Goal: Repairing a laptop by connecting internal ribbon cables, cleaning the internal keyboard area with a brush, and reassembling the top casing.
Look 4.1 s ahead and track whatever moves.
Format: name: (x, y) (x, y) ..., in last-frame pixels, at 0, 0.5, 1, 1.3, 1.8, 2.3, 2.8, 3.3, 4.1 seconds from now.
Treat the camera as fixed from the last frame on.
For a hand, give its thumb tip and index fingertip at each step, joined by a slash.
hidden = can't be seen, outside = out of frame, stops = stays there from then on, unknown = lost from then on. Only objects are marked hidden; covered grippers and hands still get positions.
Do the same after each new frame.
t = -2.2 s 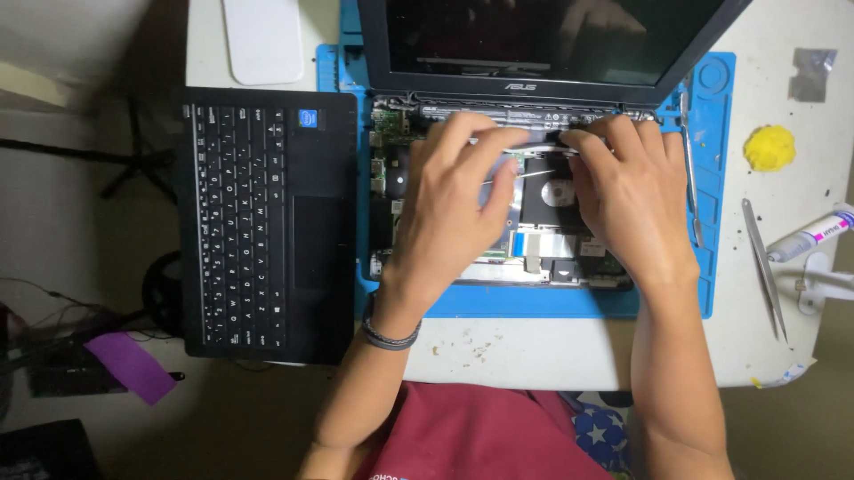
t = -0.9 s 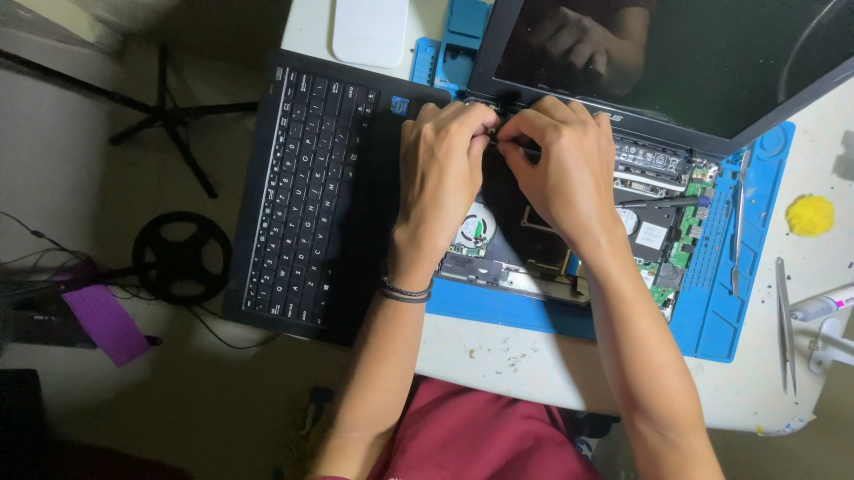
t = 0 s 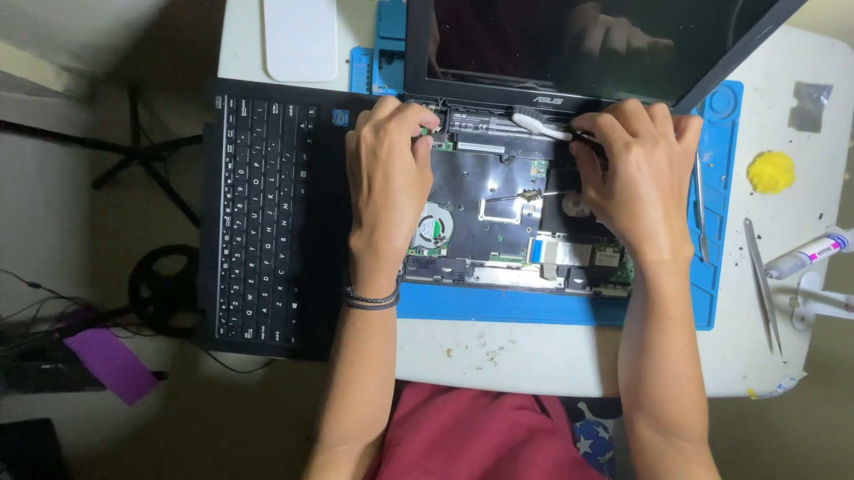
dark-handled precision screwdriver: (560, 193) (560, 193) (560, 193) (560, 193) (603, 185) (664, 169) (656, 164) (632, 170) (623, 172)
left hand: (421, 143)/(433, 132) (426, 140)/(428, 135) (424, 140)/(427, 145) (434, 144)/(434, 143) (492, 161)/(513, 155) (563, 181)/(572, 167) (558, 179)/(564, 179) (550, 190)/(551, 194) (558, 179)/(554, 176)
right hand: (580, 141)/(578, 121) (472, 162)/(447, 145) (470, 166)/(447, 150) (570, 186)/(556, 166) (587, 181)/(585, 182) (611, 177)/(618, 161) (626, 167)/(621, 161) (625, 168)/(617, 169) (636, 166)/(629, 164)

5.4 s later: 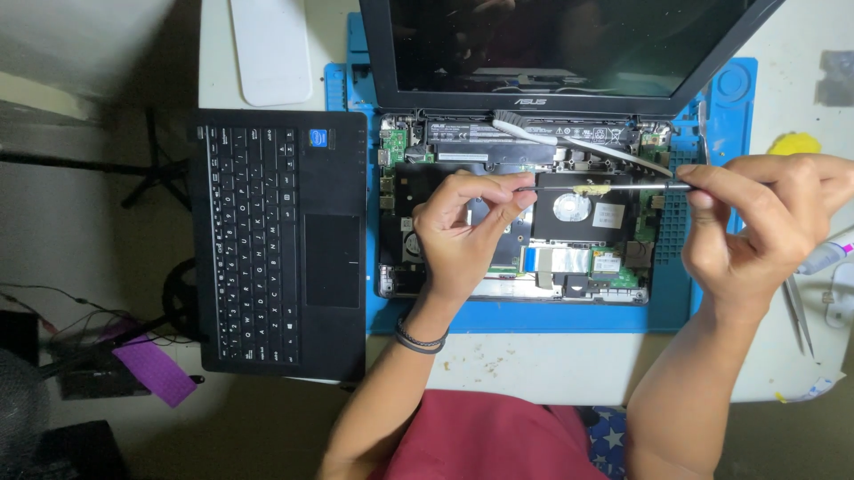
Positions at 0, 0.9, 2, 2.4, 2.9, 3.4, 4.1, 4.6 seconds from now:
dark-handled precision screwdriver: (654, 187) (651, 173) (592, 171) (600, 171) (607, 174) (602, 175) (571, 168) (526, 168)
left hand: (532, 200)/(509, 201) (491, 178)/(497, 167) (484, 184)/(485, 168) (485, 179)/(490, 175) (489, 180)/(492, 179) (487, 180)/(493, 179) (481, 187)/(481, 169) (481, 188)/(479, 166)
right hand: (711, 177)/(684, 173) (697, 167)/(683, 158) (668, 168)/(609, 167) (649, 141)/(616, 159) (664, 147)/(625, 162) (652, 149)/(616, 163) (660, 169)/(592, 168) (599, 129)/(554, 151)

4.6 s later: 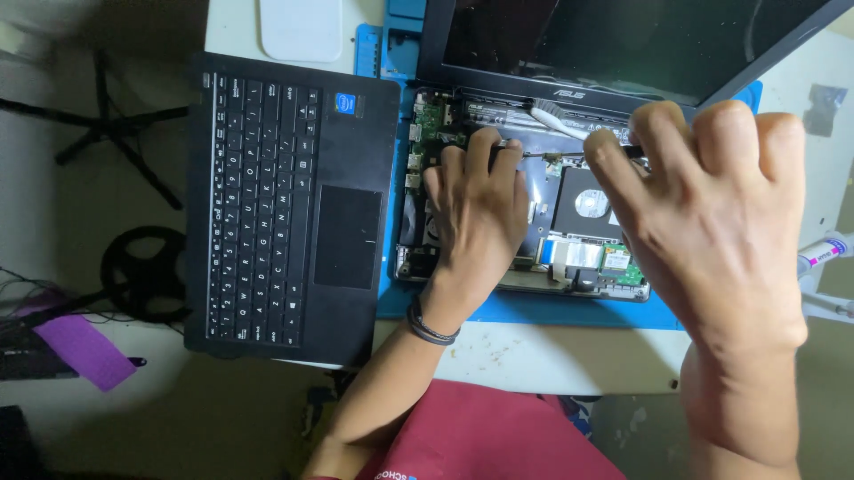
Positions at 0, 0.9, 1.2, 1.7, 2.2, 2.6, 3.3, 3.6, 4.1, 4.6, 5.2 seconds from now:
dark-handled precision screwdriver: (587, 155) (595, 153) (603, 153) (593, 154) (680, 174) (720, 209) (680, 216) (679, 214) (675, 252) stops
left hand: (515, 174)/(517, 150) (517, 172)/(515, 149) (517, 175)/(517, 150) (519, 174)/(517, 149) (525, 174)/(523, 153) (580, 198)/(587, 170) (604, 210)/(616, 193) (610, 214)/(625, 200) (520, 169)/(530, 148) (396, 171)/(399, 143) (420, 175)/(406, 146)
right hand: (672, 123)/(623, 140) (668, 136)/(643, 152) (630, 133)/(644, 137) (657, 136)/(644, 177) (704, 174)/(697, 176) (718, 219)/(722, 213) (685, 230)/(686, 218) (683, 230)/(683, 222) (559, 210)/(556, 195) (426, 191)/(411, 170) (430, 199)/(416, 181)

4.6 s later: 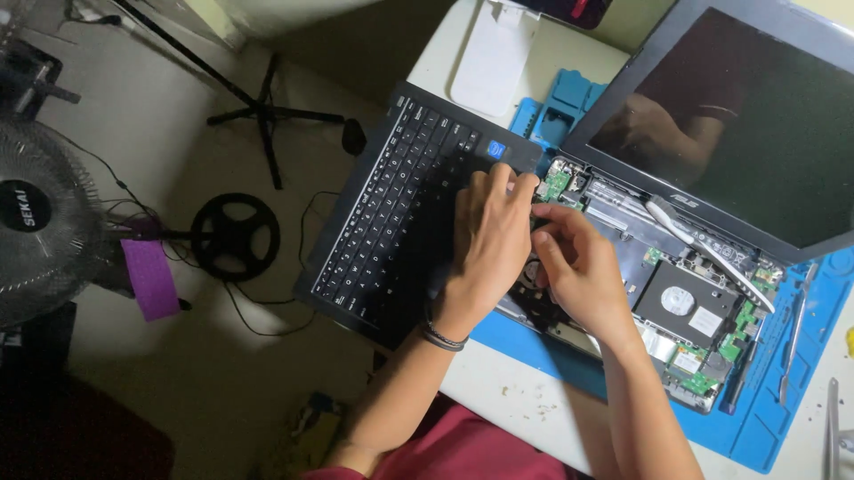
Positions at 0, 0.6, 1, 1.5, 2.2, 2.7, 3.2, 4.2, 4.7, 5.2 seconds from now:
black keyboard top case: (416, 220) (422, 222) (422, 220) (417, 221) (424, 228) (437, 230) (528, 234) (643, 292) (661, 271) (709, 262)
white and black toothbrush: (707, 253) (707, 253) (707, 253) (707, 253) (707, 253) (707, 253) (707, 253) (710, 239) outside outside
left hand: (520, 211)/(533, 189) (533, 222)/(535, 194) (538, 208)/(526, 185) (523, 227)/(519, 194) (529, 226)/(545, 186) (538, 230)/(562, 199) (558, 175)/(576, 135) (569, 175)/(554, 201) (561, 162)/(556, 183) (571, 155)/(556, 180)
right hand: (542, 234)/(532, 214) (542, 242)/(531, 225) (542, 236)/(529, 218) (527, 215)/(514, 206) (517, 215)/(516, 211) (535, 200)/(534, 200) (611, 169)/(608, 159) (720, 258)/(710, 235) outside outside

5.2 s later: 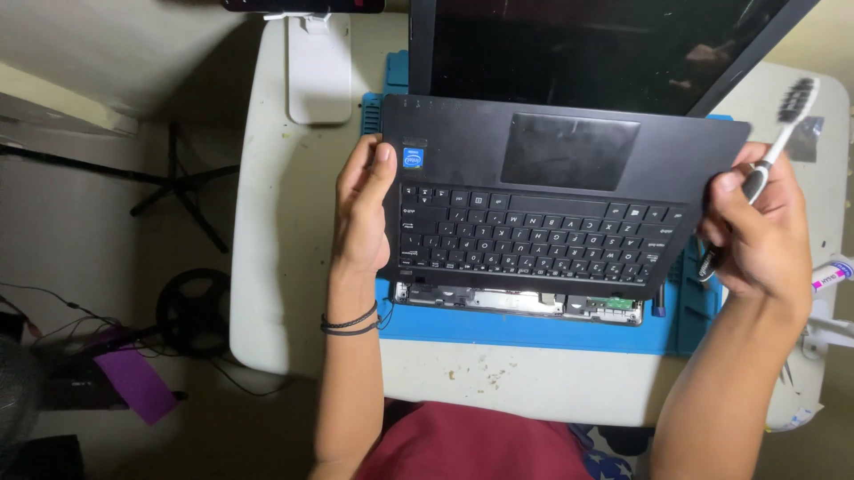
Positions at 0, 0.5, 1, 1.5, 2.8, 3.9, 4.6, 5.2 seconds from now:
black keyboard top case: (550, 200) (565, 202) (583, 227) (570, 256) (516, 244) (519, 239) stops
white and black toothbrush: (758, 176) (807, 188) (831, 208) (761, 218) (609, 192) (519, 169) (464, 232) (476, 241)
left hand: (386, 147)/(388, 174) (376, 161)/(399, 152) (397, 173)/(415, 167) (376, 167)/(432, 177) (401, 188)/(410, 147) (407, 192)/(400, 178) (397, 167)/(399, 156) (413, 151)/(410, 161)
right hand: (721, 173)/(736, 171) (790, 182)/(775, 191) (802, 196)/(769, 205) (724, 217)/(715, 227) (591, 204)/(627, 197) (546, 179)/(541, 181) (497, 235)/(490, 240) (509, 247)/(501, 238)

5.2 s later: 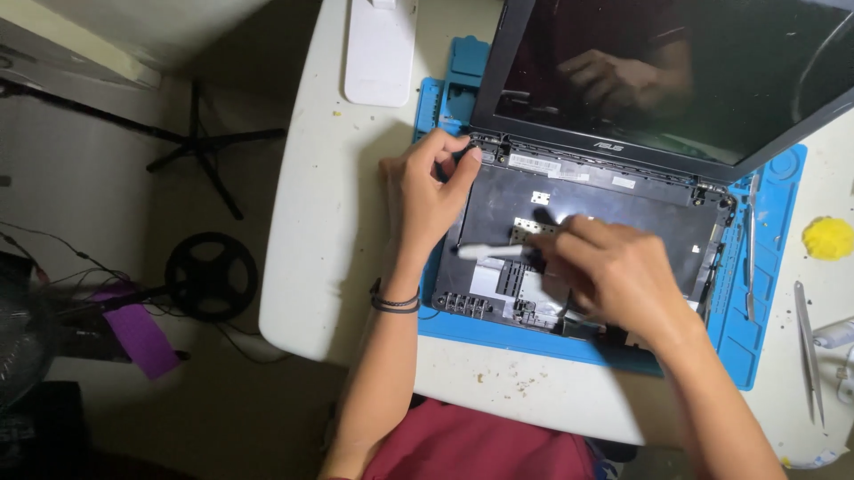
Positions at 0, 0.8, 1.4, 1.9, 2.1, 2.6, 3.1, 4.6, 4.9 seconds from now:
white and black toothbrush: (531, 249) (549, 243) (561, 182) (516, 223) (498, 256) (487, 300) (497, 306) (590, 272) (643, 258)
left hand: (476, 147)/(469, 156) (463, 151)/(467, 144) stops
right hand: (556, 256)/(549, 247) (588, 264)/(582, 250) (591, 199)/(582, 200) (554, 221)/(532, 221) (521, 249)/(509, 256) (530, 293)/(494, 288) (556, 302)/(507, 293) (644, 277)/(616, 268) (690, 269)/(672, 260)

